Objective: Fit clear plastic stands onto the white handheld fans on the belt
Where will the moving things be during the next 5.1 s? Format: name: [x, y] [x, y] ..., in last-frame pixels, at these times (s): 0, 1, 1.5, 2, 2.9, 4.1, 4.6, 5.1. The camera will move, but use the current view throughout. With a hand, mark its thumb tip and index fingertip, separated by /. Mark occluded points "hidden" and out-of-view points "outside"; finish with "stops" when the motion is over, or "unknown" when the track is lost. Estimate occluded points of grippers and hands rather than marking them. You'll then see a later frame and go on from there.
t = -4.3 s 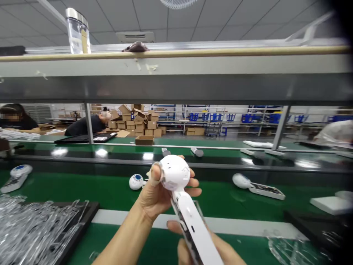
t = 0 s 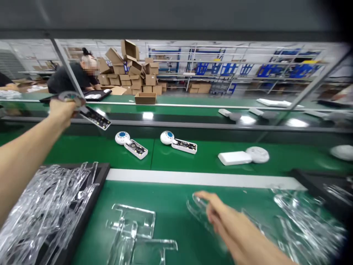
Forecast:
white handheld fan: [178, 142] [178, 142] [178, 142] [178, 142] [178, 142] [95, 140] hidden hidden
white handheld fan: [244, 156] [244, 156] [244, 156] [244, 156] [244, 156] [146, 153] [182, 174] [203, 247]
clear plastic stand: [201, 211] hidden hidden [320, 263] [212, 150] [202, 144] stops

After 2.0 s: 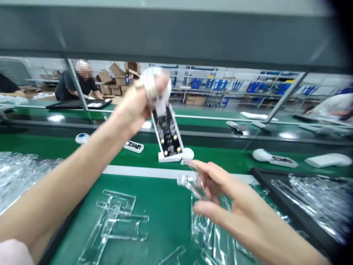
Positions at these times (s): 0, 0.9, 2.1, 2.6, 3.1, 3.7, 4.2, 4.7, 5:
white handheld fan: [131, 146] [131, 146] [93, 141] hidden hidden [182, 150] [191, 161] [187, 151] [185, 147]
white handheld fan: [178, 155] [178, 155] [135, 150] [157, 162] [164, 210] stops
clear plastic stand: [192, 181] [172, 143] stops
clear plastic stand: hidden hidden hidden hidden [204, 226] [213, 200] [196, 167] [191, 160] [190, 158]
right hand: [190, 192]/[185, 159] [171, 152]/[175, 135] [149, 147]/[149, 139] [171, 169]/[167, 158] [207, 209]/[191, 193] [234, 204]/[216, 195] [210, 166]/[196, 149] [191, 167]/[193, 151] [189, 167]/[192, 151]

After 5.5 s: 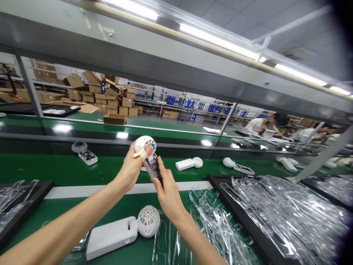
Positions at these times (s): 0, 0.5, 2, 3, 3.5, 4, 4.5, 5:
white handheld fan: [149, 157] [136, 162] [46, 155] [46, 155] [46, 155] [46, 155] hidden hidden
white handheld fan: hidden hidden [119, 154] [129, 155] [131, 157] [95, 153] [90, 154] [90, 154]
white handheld fan: [189, 163] [189, 163] [189, 163] [189, 163] [189, 163] [189, 163] [130, 155] [160, 160]
clear plastic stand: [154, 168] [151, 166] [40, 163] [40, 163] [40, 163] hidden hidden hidden
clear plastic stand: hidden hidden [168, 183] [127, 160] [139, 161] [93, 159] [90, 158] [90, 158]
clear plastic stand: hidden hidden [178, 243] [178, 243] [178, 243] [182, 242] [176, 207] [157, 172]
left hand: [154, 148]/[149, 145] [150, 160]/[146, 156] [122, 149]/[114, 140] [145, 153]/[144, 155] [147, 156]/[143, 153] [103, 145]/[91, 142] [134, 161]/[132, 149] [150, 142]/[153, 144]
right hand: [156, 177]/[158, 158] [165, 156]/[154, 166] [178, 186]/[169, 185] [142, 168]/[144, 153] [156, 152]/[149, 165] [178, 246]/[188, 246] [185, 207]/[179, 211] [152, 172]/[156, 157]

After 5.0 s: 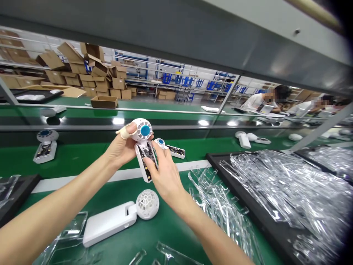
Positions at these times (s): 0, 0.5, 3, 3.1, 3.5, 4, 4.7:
white handheld fan: [121, 218] [121, 218] [121, 218] [121, 218] [121, 218] [121, 218] [148, 167]
white handheld fan: [145, 147] [141, 141] [52, 145] stops
white handheld fan: [170, 149] [170, 149] [151, 142] [149, 143] [149, 140] [116, 142] [92, 145]
clear plastic stand: [150, 158] [150, 152] [56, 151] stops
clear plastic stand: hidden hidden [158, 150] [157, 152] [162, 152] [122, 145] [98, 155]
clear plastic stand: hidden hidden outside outside outside outside [161, 178]
left hand: [139, 123]/[145, 125] [150, 131]/[151, 133] [157, 136]/[156, 137] [159, 138]/[157, 139] [165, 142]/[158, 138] [136, 157]/[130, 143] [145, 139]/[148, 137]
right hand: [146, 157]/[150, 141] [148, 161]/[152, 138] [157, 157]/[160, 140] [157, 157]/[159, 141] [177, 140]/[166, 151] outside/[166, 254] [163, 181]/[165, 159]

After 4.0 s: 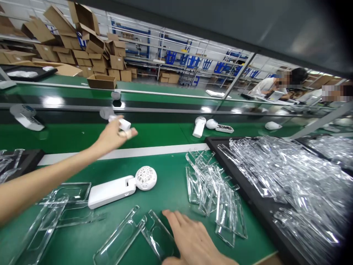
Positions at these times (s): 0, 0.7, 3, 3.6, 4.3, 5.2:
white handheld fan: [122, 187] [148, 142] [71, 123] [71, 123] [71, 123] hidden
white handheld fan: [115, 119] [87, 114] [87, 114] hidden hidden hidden
white handheld fan: [199, 127] [199, 127] [149, 119] [162, 120] [150, 131] [108, 117]
white handheld fan: [220, 127] [220, 127] [220, 127] [220, 127] [220, 127] [180, 129]
clear plastic stand: [121, 124] [96, 128] hidden hidden hidden hidden
clear plastic stand: [158, 236] [160, 150] [75, 128] [75, 128] [75, 128] hidden
clear plastic stand: [120, 237] [120, 237] [161, 176] [163, 133] [167, 144] [108, 123]
left hand: [136, 135]/[130, 122] [144, 112]/[148, 114] [159, 109]/[156, 104] [163, 98]/[163, 101] [174, 133]/[169, 128] unknown
right hand: outside/[163, 216] [162, 156]/[165, 137] [166, 187]/[164, 165] [160, 142]/[171, 122] [183, 128]/[170, 141] [208, 152]/[210, 140]

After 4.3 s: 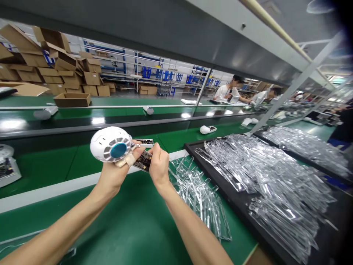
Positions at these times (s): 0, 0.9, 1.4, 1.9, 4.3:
white handheld fan: [122, 150] [72, 142] [72, 142] [72, 142] hidden
white handheld fan: [143, 143] [140, 145] [139, 146] [132, 130] [98, 134]
clear plastic stand: [142, 160] [73, 148] [73, 148] [73, 148] hidden
clear plastic stand: hidden [186, 158] [143, 151] [137, 144] [99, 139]
right hand: [156, 142]/[145, 157] [183, 160]/[184, 148] [141, 156]/[146, 140] [133, 155]/[143, 129] [163, 168]/[163, 161]

